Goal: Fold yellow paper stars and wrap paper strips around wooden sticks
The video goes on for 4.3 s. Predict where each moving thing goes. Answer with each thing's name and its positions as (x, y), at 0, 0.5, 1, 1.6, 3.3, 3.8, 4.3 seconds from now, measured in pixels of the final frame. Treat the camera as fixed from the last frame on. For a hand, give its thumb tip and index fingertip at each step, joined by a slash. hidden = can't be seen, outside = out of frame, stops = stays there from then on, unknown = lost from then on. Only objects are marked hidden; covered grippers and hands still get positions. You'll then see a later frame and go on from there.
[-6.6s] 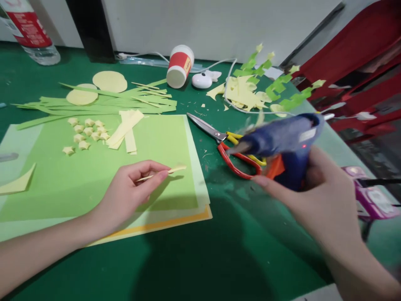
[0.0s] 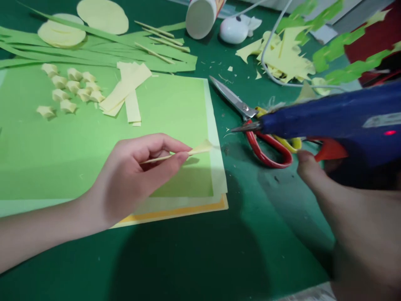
wooden stick wrapped in yellow paper: (177, 156) (178, 155) (192, 177) (194, 186) (201, 190) (202, 193) (203, 195)
blue hot glue gun: hidden (322, 114) (355, 120) stops
left hand: (185, 160)/(193, 162) (184, 160)/(186, 168) (203, 183)/(213, 188) (202, 194)/(220, 203) (208, 191)/(223, 210) (210, 190)/(224, 218) (208, 191)/(221, 219)

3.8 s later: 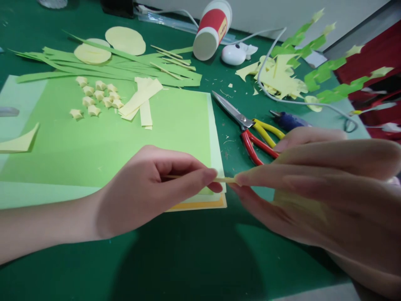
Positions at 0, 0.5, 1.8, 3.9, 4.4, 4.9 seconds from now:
wooden stick wrapped in yellow paper: (207, 179) (207, 180) (216, 188) (210, 187) (207, 182) (206, 174)
left hand: (213, 176)/(224, 197) (212, 177)/(221, 199) (212, 187)/(219, 204) (211, 187)/(221, 202) (210, 187)/(221, 196) (207, 179)/(222, 182)
right hand: (241, 175)/(250, 191) (238, 171)/(240, 161) (234, 179)/(254, 192) (248, 185)/(240, 196) unknown

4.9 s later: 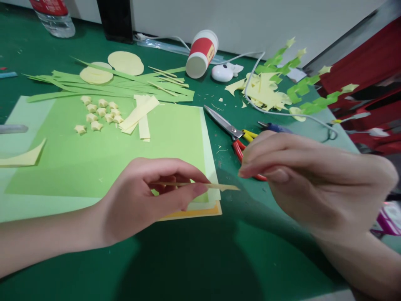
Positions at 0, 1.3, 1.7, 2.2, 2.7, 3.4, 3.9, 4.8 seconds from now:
wooden stick wrapped in yellow paper: (197, 185) (188, 172) (192, 184) (197, 181) (198, 182) (200, 187) (209, 139) (210, 137)
left hand: (198, 188)/(210, 191) (194, 177)/(198, 178) (194, 190)/(207, 191) (195, 187)/(201, 187) (195, 187)/(199, 190) (193, 185)/(192, 196) (187, 143)/(184, 130) (194, 173)/(186, 192)
right hand: (252, 173)/(246, 178) (215, 156)/(207, 167) (200, 184)/(205, 206) (203, 178)/(215, 210) (203, 181)/(214, 213) (198, 195)/(212, 205) (210, 157)/(194, 182) (210, 157)/(187, 180)

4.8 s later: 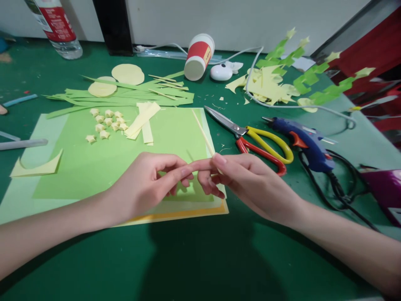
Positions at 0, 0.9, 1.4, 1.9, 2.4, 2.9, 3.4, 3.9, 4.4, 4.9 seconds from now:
wooden stick wrapped in yellow paper: (206, 138) (226, 124) (222, 127) (216, 137) (226, 124) (222, 124) (221, 131) (215, 140) (238, 121) (199, 176)
left hand: (194, 173)/(188, 191) (182, 160)/(191, 156) (193, 171)/(196, 172) (198, 174)/(184, 181) (186, 161)/(194, 170) (189, 169)/(193, 179) (179, 153)/(185, 132) (185, 164)/(197, 171) (174, 149)/(184, 144) (196, 180)/(197, 190)
right hand: (207, 157)/(187, 180) (225, 137)/(209, 166) (223, 150)/(218, 187) (218, 164)/(215, 198) (228, 141)/(236, 178) (221, 136)/(233, 170) (222, 137)/(225, 165) (215, 147)/(197, 168) (235, 133)/(254, 170) (201, 168)/(228, 197)

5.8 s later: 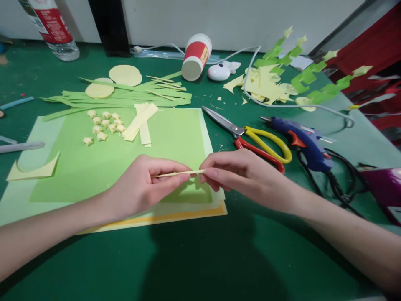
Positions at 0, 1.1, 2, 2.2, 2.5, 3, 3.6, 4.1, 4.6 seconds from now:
blue hot glue gun: (303, 139) (303, 139) (303, 139) (303, 139) (303, 139) (303, 139) (303, 139) (311, 132) (357, 115)
left hand: (192, 178)/(197, 187) (190, 178)/(194, 191) (193, 182)/(197, 190) (193, 181)/(196, 191) (192, 180)/(194, 190) (192, 181)/(197, 191) (194, 177)/(194, 185) (192, 175)/(191, 180) (192, 174)/(192, 181)
right hand: (202, 173)/(205, 187) (201, 179)/(200, 183) (199, 179)/(203, 185) (196, 177)/(203, 185) (198, 178)/(201, 185) (200, 181)/(203, 186) (202, 165)/(201, 177) (302, 141)/(318, 144) (347, 127)/(350, 136)

